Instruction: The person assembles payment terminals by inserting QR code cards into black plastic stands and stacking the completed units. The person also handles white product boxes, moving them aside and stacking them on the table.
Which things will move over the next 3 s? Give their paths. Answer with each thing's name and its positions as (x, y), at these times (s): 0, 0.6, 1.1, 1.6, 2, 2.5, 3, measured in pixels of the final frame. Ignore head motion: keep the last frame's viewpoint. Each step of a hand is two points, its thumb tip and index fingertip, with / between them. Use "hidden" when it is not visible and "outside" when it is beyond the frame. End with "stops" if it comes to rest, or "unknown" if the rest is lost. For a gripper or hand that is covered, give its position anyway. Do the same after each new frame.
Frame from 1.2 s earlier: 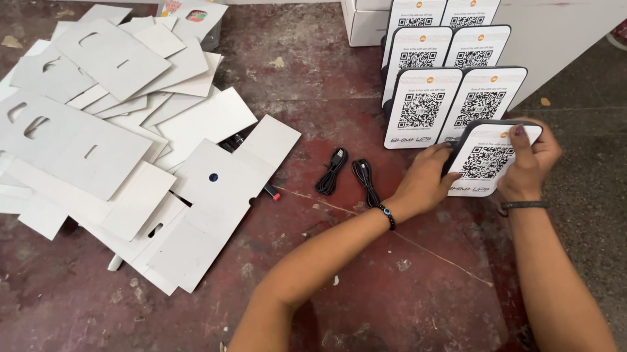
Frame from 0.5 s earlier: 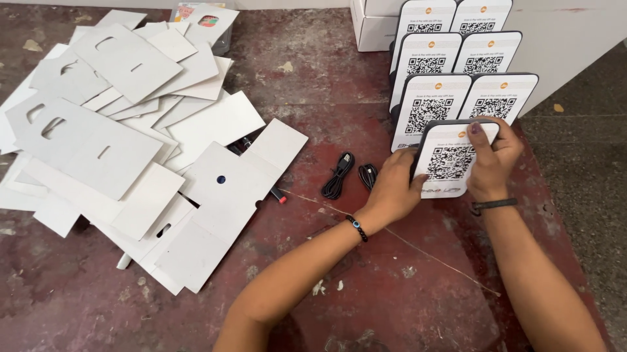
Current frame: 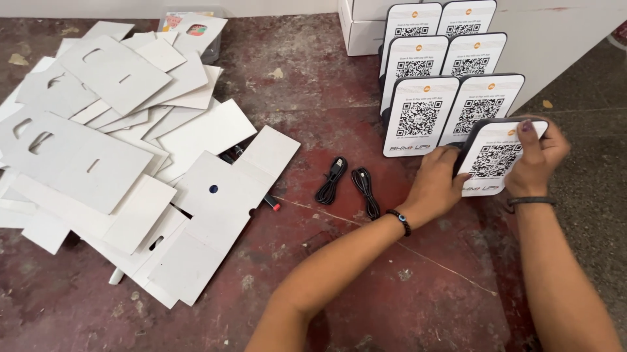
black stand with QR code card: (498, 156) (472, 176) stops
small white cardboard insert: hidden hidden hidden hidden (200, 94) (198, 109) (224, 101)
coiled black USB cable: (331, 181) (331, 181) (316, 182) (303, 186) stops
left hand: (467, 176)/(457, 152) (413, 178)/(410, 156) (293, 185)/(297, 154) (248, 141)/(236, 129) (225, 107)/(205, 83) (174, 93)/(139, 71) (144, 69)/(141, 61)
right hand: (525, 126)/(519, 128) (579, 127)/(580, 123) (326, 194)/(325, 163) (269, 153)/(266, 145) (226, 117)/(223, 87) (214, 110)/(228, 89) (253, 98)/(252, 80)

